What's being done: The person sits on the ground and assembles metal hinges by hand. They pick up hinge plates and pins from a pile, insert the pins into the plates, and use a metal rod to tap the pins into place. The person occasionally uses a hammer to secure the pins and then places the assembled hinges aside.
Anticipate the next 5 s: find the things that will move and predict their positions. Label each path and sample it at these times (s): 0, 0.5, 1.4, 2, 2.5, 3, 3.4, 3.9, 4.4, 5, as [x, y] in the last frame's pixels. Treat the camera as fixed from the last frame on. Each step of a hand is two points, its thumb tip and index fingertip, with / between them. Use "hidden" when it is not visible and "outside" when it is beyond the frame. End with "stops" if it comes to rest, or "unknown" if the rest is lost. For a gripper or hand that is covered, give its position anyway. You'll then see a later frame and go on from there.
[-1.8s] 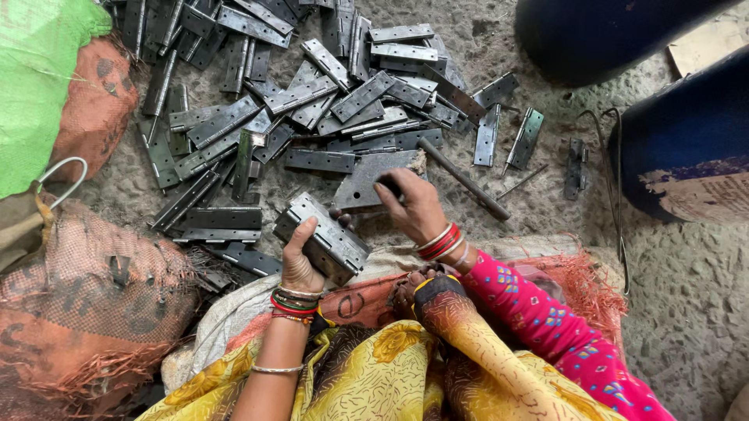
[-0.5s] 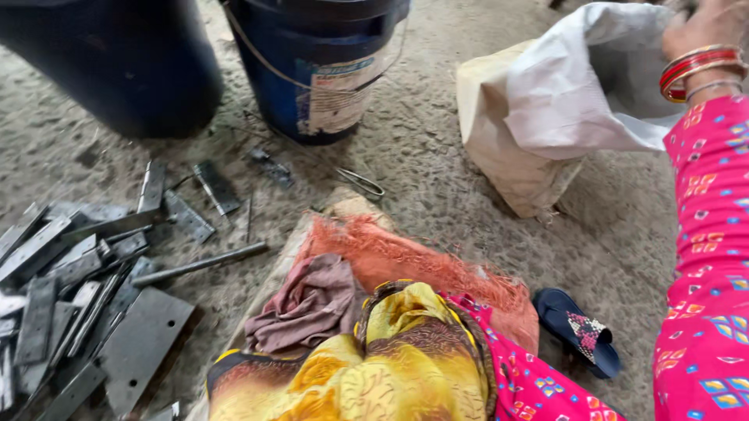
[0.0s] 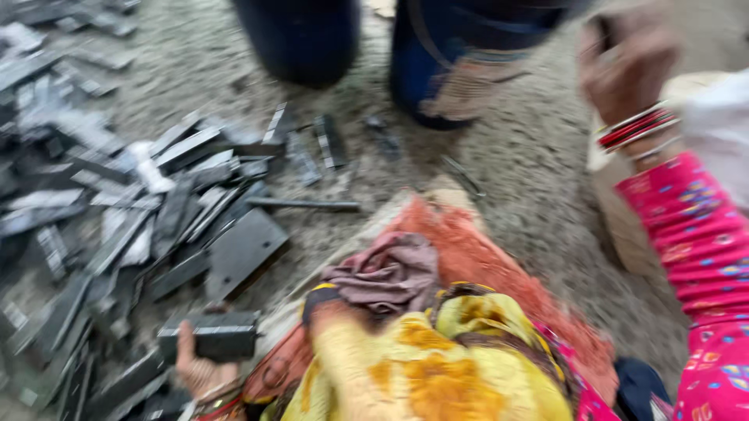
stack of metal hinges: [213, 337] [195, 363] [202, 363] [201, 368] [197, 369] [205, 366] [201, 369] [199, 370] [197, 357] [160, 292]
metal rod: [304, 205] [304, 205] [304, 205] [304, 205] [304, 205] [304, 205] [304, 205] [304, 205] [304, 205] [261, 227]
dark metal hinge: [330, 143] [313, 124] [252, 130] [219, 269] [219, 264] [152, 282] [119, 307] stops
silver metal hinge: [302, 158] [302, 158] [302, 158] [302, 158] [302, 158] [302, 158] [273, 161] [290, 167] [153, 348] hidden
left hand: [182, 326]/[193, 315] [165, 359]/[172, 338] [177, 356]/[185, 340] [175, 364]/[184, 347] [174, 365]/[181, 351] [180, 360]/[191, 349] [178, 359]/[190, 347] [175, 359]/[183, 349] [155, 371]/[183, 341] [190, 282]/[155, 285]
right hand: [593, 46]/[598, 46] [308, 149]/[324, 133] [269, 143]/[265, 124] [245, 268]/[228, 252] [245, 268]/[245, 244] [179, 275]/[149, 256] [274, 180]/[283, 154] [298, 167]/[309, 162] [203, 342]/[174, 327] [305, 231]/[296, 208]

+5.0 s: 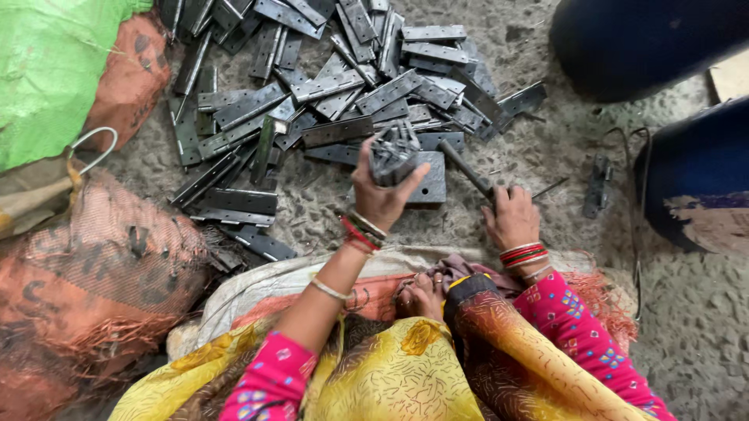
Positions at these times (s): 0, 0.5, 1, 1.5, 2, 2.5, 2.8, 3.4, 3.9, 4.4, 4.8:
stack of metal hinges: [394, 154] [420, 166] [415, 170] [416, 169] [412, 167] stops
metal rod: [475, 178] [481, 175] [430, 177] [559, 124] [632, 141] [671, 94] [451, 156] [435, 143] [423, 172] [422, 170] [429, 171]
left hand: [421, 171]/[394, 146] [437, 179]/[414, 147] [434, 181]/[411, 147] [434, 182]/[409, 148] [432, 179]/[406, 147] [431, 178]/[404, 146] [429, 174]/[404, 142] [432, 178]/[408, 145] [430, 179]/[409, 149] [430, 179]/[410, 149] [432, 177]/[410, 157]
right hand: [483, 209]/[497, 187] [491, 197]/[499, 205] [452, 212]/[462, 208] [495, 205]/[489, 189] [570, 201]/[553, 181] [609, 181]/[577, 166] [477, 186]/[474, 192] [464, 176]/[472, 182] [457, 202]/[470, 208] [449, 203]/[456, 209] [450, 202]/[465, 207]

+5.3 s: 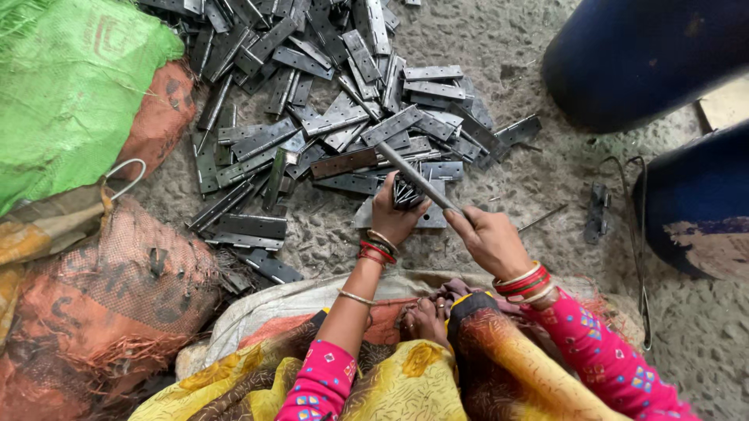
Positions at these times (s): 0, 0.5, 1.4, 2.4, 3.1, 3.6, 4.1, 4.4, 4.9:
stack of metal hinges: [408, 188] [406, 183] [404, 186] [748, 34] hidden hidden hidden hidden hidden
metal rod: [426, 187] [450, 183] [485, 210] [492, 230] [492, 230] [492, 230] [487, 225] [487, 225] [434, 219]
dark metal hinge: [344, 163] [344, 163] [344, 163] [344, 163] [344, 163] [344, 163] [359, 173] [353, 182] [340, 177]
left hand: [429, 201]/[408, 173] [428, 201]/[406, 174] [425, 201]/[404, 178] [434, 191]/[444, 183] [411, 198]/[406, 189] [351, 177]/[345, 148] [360, 185]/[348, 171] [358, 185]/[346, 182] [340, 187]/[333, 178]
right hand: [449, 216]/[461, 225] [470, 210]/[479, 227] [501, 235]/[522, 246] [743, 133]/[744, 122] unknown

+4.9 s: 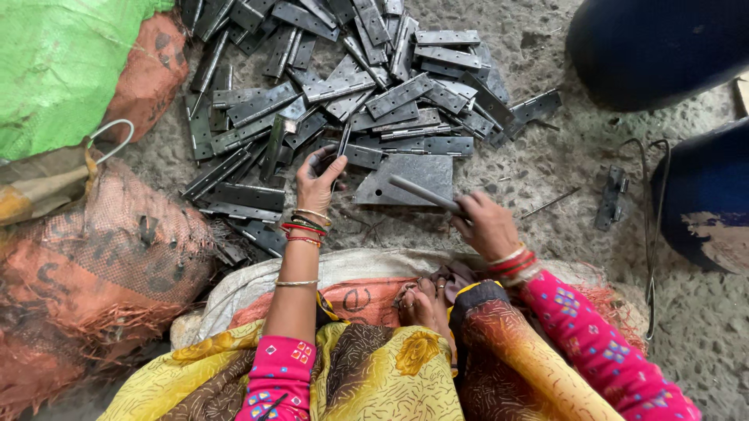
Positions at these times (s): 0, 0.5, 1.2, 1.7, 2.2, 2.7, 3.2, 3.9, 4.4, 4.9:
metal rod: [438, 200] [397, 179] [395, 187] [419, 191] [514, 177] [443, 183] [479, 141] [440, 198] [464, 190] [566, 160]
flat metal block with holes: [407, 180] [407, 180] [398, 188] [406, 202] [418, 206] stops
dark metal hinge: [342, 150] [340, 155] [341, 159] [364, 143] [407, 160] [419, 174] [423, 176] [425, 181] [421, 186] [420, 188]
left hand: [341, 160]/[335, 150] [341, 166]/[335, 155] [345, 166]/[342, 158] [366, 164]/[353, 145] [395, 172]/[398, 155] [401, 179]/[402, 167] [406, 184]/[408, 175] [408, 186]/[410, 181] [412, 197]/[416, 192] [409, 197]/[410, 191]
right hand: [454, 216]/[458, 202] [399, 183]/[401, 171] [405, 195]/[400, 178] [423, 196]/[427, 186] [507, 200]/[506, 209] [460, 199]/[459, 172] [484, 186]/[492, 162] [453, 234]/[450, 210] [465, 218]/[467, 197] [501, 219]/[514, 209]

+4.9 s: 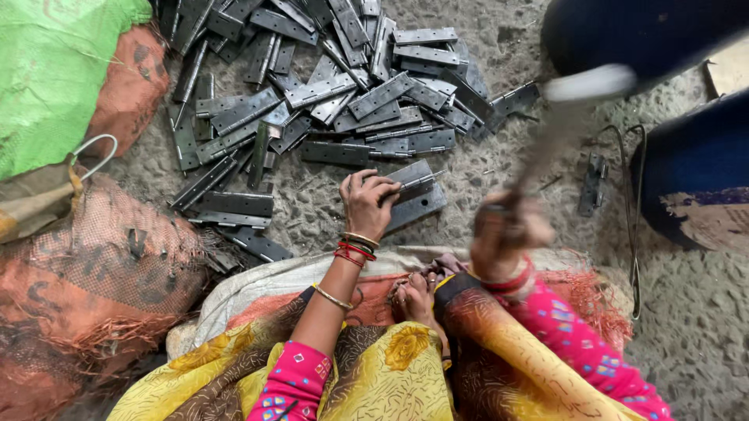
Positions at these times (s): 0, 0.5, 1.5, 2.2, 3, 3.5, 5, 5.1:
metal rod: [544, 146] [623, 117] [485, 215] [433, 209] [430, 215] [476, 184] [429, 213] [452, 192]
dark metal hinge: [406, 184] [406, 185] [390, 194] [375, 190] [376, 192] [384, 186] [373, 194] [373, 199]
left hand: [396, 194]/[397, 188] [395, 198]/[397, 193] [375, 184]/[357, 179] [373, 200]/[350, 194] [373, 199]/[354, 191] [393, 205]/[373, 190] [364, 205]/[353, 204] [363, 204]/[352, 203]
right hand: [486, 209]/[497, 198] [529, 211]/[558, 192] [483, 245]/[486, 229] [458, 244]/[463, 235] [453, 241]/[462, 227] [483, 223]/[478, 235] [449, 243]/[460, 239] [471, 227]/[476, 223]

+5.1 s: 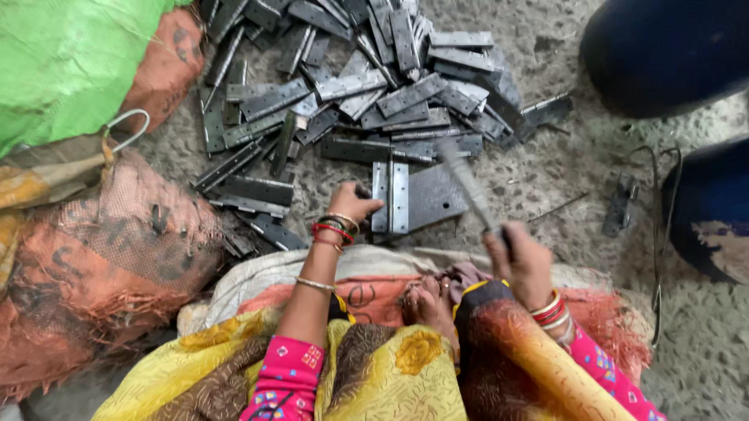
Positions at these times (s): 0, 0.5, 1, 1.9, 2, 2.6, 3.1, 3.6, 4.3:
metal rod: [475, 196] [449, 223] [494, 205] [611, 140] [450, 169] [467, 170] [481, 188] [488, 195] [488, 195]
dark metal hinge: [390, 198] [392, 196] [414, 171] [427, 184] [425, 185] [426, 184] [440, 184] [447, 198] [446, 185]
left hand: [380, 202]/[368, 200] [386, 190]/[371, 187] [402, 179]/[390, 174] [420, 189]/[414, 182] [422, 189]/[415, 182] [422, 187]/[413, 181] [434, 186]/[426, 178] [439, 199]/[439, 181] [455, 194]/[441, 181]
right hand: [491, 234]/[496, 230] [463, 252]/[476, 252] [502, 240]/[496, 245] [559, 231]/[577, 201] [465, 214]/[468, 195] [485, 213]/[481, 206] [475, 214]/[470, 205] [477, 217]/[468, 215] [452, 219]/[460, 206]

